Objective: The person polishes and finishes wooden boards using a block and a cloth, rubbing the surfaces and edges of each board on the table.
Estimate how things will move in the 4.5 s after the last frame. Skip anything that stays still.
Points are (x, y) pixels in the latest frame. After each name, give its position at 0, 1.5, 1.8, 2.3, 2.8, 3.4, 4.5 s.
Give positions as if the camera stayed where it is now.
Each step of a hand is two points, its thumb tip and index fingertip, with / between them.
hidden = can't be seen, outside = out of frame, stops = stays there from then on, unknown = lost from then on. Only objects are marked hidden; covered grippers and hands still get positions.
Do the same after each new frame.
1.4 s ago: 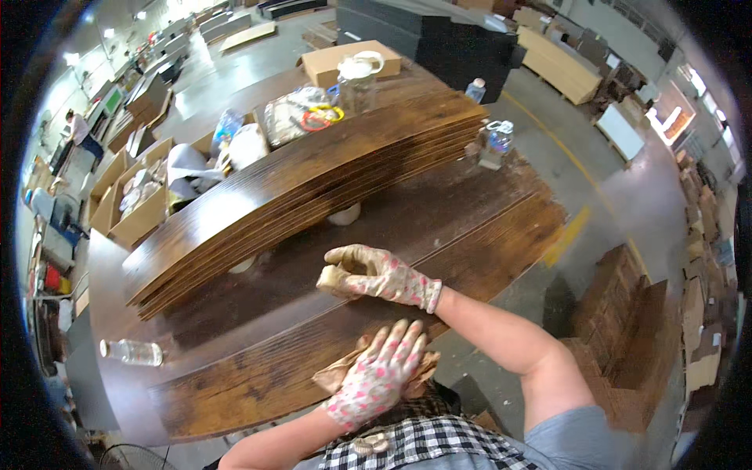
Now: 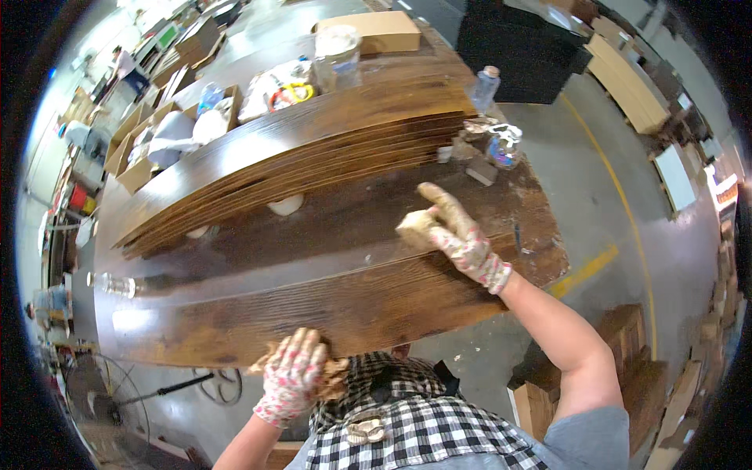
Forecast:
crumpled tan cloth: (303, 374) (228, 317) (357, 292) (186, 318) (122, 323) (182, 368) (204, 378)
small beige sanding block: (416, 228) (535, 202) (530, 199) (526, 197) (568, 216) (569, 211) (562, 209)
long dark wooden board: (341, 313) (341, 330) (322, 323) (327, 330) (316, 318) (323, 328) (310, 332)
left hand: (335, 380)/(321, 343) (249, 334)/(243, 288) (374, 302)/(392, 266) (211, 320)/(194, 304) (125, 326)/(114, 319) (210, 385)/(199, 363) (222, 391)/(209, 366)
right hand: (429, 231)/(426, 187) (536, 199)/(555, 193) (529, 200)/(545, 191) (532, 205)/(545, 193) (570, 209)/(574, 203) (570, 207)/(574, 200) (564, 212)/(571, 203)

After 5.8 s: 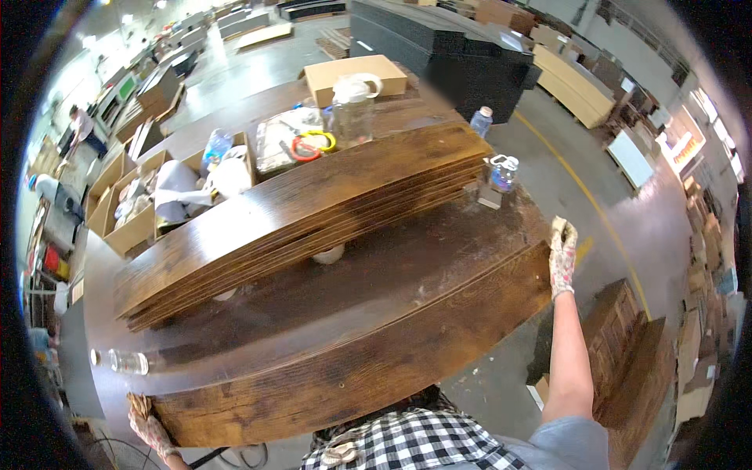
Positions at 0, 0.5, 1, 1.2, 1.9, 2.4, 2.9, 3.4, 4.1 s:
crumpled tan cloth: (140, 408) (119, 419) (151, 445) (154, 442) (130, 452) (172, 391) (153, 408) (161, 396) (278, 385)
small beige sanding block: (559, 226) (598, 240) (589, 261) (595, 262) (578, 212) (410, 253) (410, 255) (414, 251) (323, 318)
long dark wooden board: (370, 371) (366, 391) (375, 407) (376, 401) (338, 358) stops
left hand: (146, 413)/(130, 393) (117, 423)/(112, 411) (132, 448)/(132, 429) (134, 444)/(136, 426) (116, 453)/(109, 438) (179, 391)/(179, 384) (152, 399)/(158, 393) (183, 396)/(171, 383) (281, 414)/(238, 360)
right hand: (558, 225)/(562, 220) (600, 232)/(590, 231) (598, 263)/(588, 251) (602, 263)/(595, 253) (589, 209)/(577, 201) (420, 247)/(409, 238) (419, 252)/(410, 241) (422, 243)/(415, 234) (330, 333)/(323, 295)

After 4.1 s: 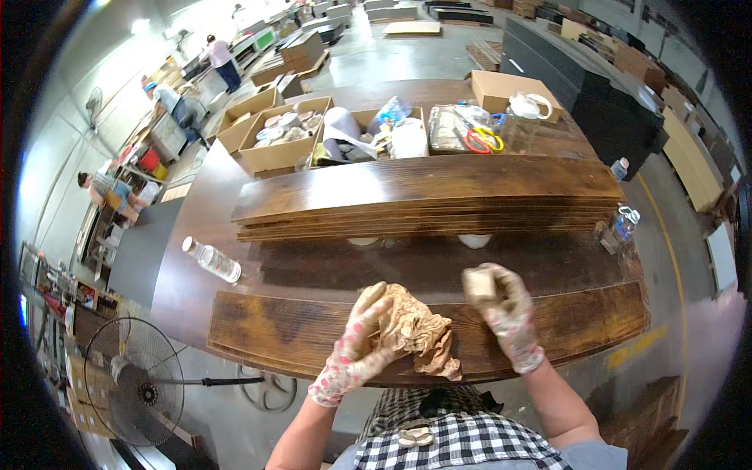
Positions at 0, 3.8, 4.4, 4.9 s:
crumpled tan cloth: (414, 329) (584, 274) (604, 325) (574, 309)
small beige sanding block: (478, 284) (542, 279) (613, 316) (638, 284)
left hand: (399, 358)/(385, 294) (545, 286)/(542, 253) (605, 325)/(607, 287) (562, 356)/(577, 343)
right hand: (479, 299)/(486, 265) (581, 289)/(590, 265) (606, 331)/(621, 302) (636, 291)/(641, 278)

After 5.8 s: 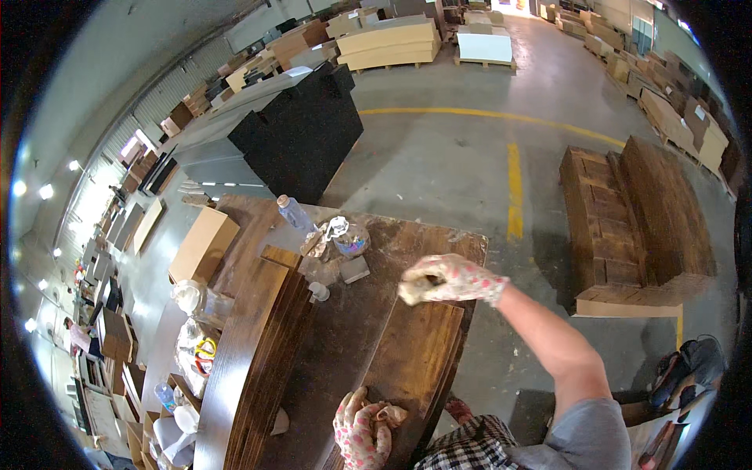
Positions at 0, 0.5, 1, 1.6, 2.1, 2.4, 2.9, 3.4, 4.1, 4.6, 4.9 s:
crumpled tan cloth: (383, 416) (392, 415) (390, 408) (441, 292) (368, 294) (331, 359) (361, 407) (368, 398) (339, 398) outside outside
small beige sanding block: (414, 290) (481, 305) (472, 364) (399, 439) (383, 447) (384, 435) (393, 423) (480, 299) (429, 448) outside outside
long dark wooden board: (378, 439) (378, 439) (378, 439) (391, 431) (372, 452) (369, 462) stops
left hand: (380, 422)/(377, 406) (392, 420)/(380, 405) (386, 408)/(382, 390) (438, 294)/(434, 283) (360, 296)/(360, 294) (324, 362)/(324, 351) (366, 417)/(353, 399) (363, 410)/(353, 391) (335, 409)/(327, 388) outside outside
right hand: (420, 301)/(407, 279) (490, 313)/(474, 296) (489, 368)/(462, 354) (414, 438)/(385, 433) (397, 445)/(371, 440) (400, 436)/(372, 427) (407, 431)/(387, 417) (480, 313)/(482, 287) (434, 453)/(424, 441) outside outside

